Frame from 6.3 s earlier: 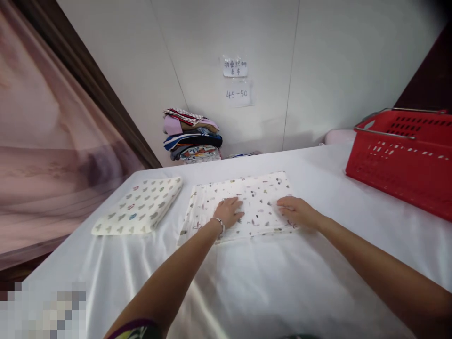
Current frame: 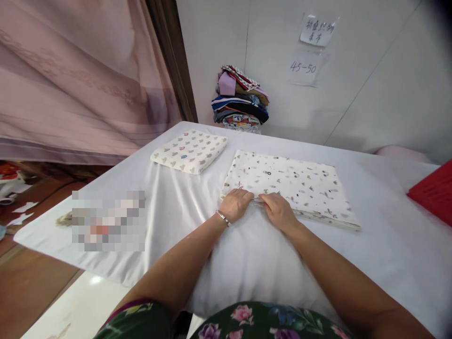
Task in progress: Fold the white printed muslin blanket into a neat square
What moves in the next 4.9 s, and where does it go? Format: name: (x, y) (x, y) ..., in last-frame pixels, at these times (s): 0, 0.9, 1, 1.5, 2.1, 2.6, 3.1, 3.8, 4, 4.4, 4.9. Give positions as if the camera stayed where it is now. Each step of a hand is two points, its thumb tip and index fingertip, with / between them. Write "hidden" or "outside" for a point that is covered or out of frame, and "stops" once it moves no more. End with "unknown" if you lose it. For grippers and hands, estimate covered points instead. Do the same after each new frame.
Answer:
left hand: (249, 199)/(252, 199) (252, 199)/(251, 199) (252, 200)/(251, 198) (246, 200)/(250, 195) (244, 186)/(251, 185) (232, 194)/(239, 194) (223, 197)/(234, 195) (254, 182)/(251, 171) (250, 174)/(245, 164) (239, 154)/(236, 155) (236, 149)/(233, 154)

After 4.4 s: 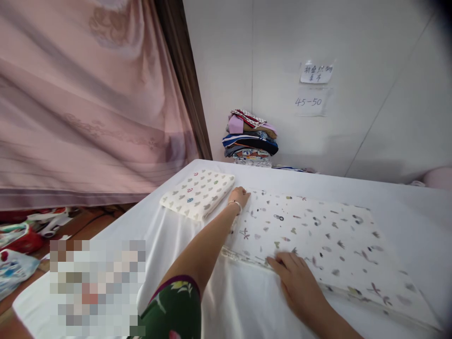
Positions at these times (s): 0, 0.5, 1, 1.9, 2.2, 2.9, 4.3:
left hand: (249, 194)/(246, 194) (246, 188)/(243, 193) (242, 189)/(241, 197) (233, 235)/(223, 240) (235, 239)/(224, 243) (231, 240)/(226, 238) (268, 270)/(269, 249)
right hand: (287, 276)/(266, 261) (287, 277)/(267, 262) (287, 277)/(268, 262) (289, 276)/(270, 263) (289, 276)/(271, 262) (288, 274)/(270, 262) (291, 274)/(280, 263)

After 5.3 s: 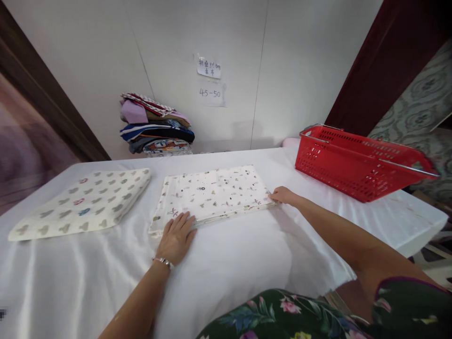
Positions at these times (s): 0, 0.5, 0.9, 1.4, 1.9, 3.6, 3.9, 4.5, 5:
white printed muslin blanket: (212, 193) (213, 193) (214, 191) (215, 193) (215, 200) (215, 200) (215, 200) (210, 205) (204, 203)
left hand: (193, 230)/(194, 218) (194, 230)/(194, 218) (193, 230)/(194, 219) (190, 229)/(193, 221) (169, 234)/(185, 221) (176, 258)/(189, 237) (167, 224)/(164, 219) (174, 218)/(167, 213) (175, 219)/(170, 215)
right hand: (269, 198)/(275, 201) (265, 200)/(271, 199) (268, 199)/(274, 199) (270, 202)/(277, 204) (277, 209)/(265, 203) unknown

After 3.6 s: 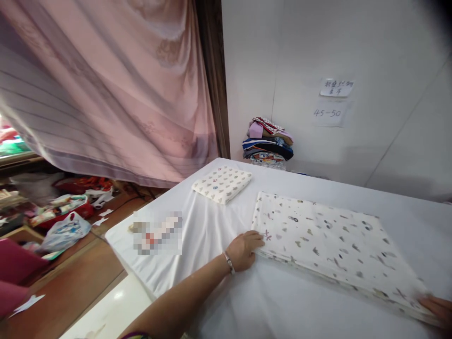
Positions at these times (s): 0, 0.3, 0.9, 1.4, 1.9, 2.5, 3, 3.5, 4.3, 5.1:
white printed muslin blanket: (321, 239) (321, 239) (306, 233) (299, 226) (284, 225) (291, 232) (319, 240) (332, 241) (340, 251) (331, 243)
left hand: (252, 255)/(267, 246) (254, 221)/(252, 215) (258, 219)/(254, 211) (259, 220)/(256, 214) (260, 221)/(257, 216) (258, 220)/(255, 214) (259, 217)/(254, 210) (274, 233)/(265, 220) (278, 240)/(275, 246) (276, 241)/(276, 245)

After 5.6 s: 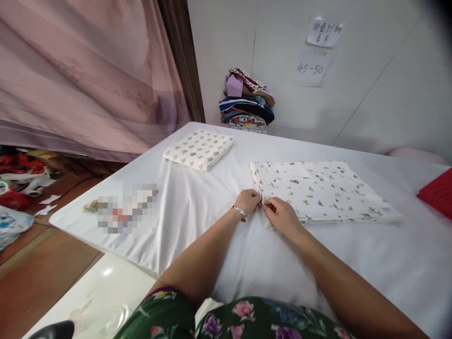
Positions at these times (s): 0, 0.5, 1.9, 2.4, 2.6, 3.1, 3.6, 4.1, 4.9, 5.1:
right hand: (266, 207)/(265, 208) (266, 211)/(264, 211) (255, 174)/(256, 179) unknown

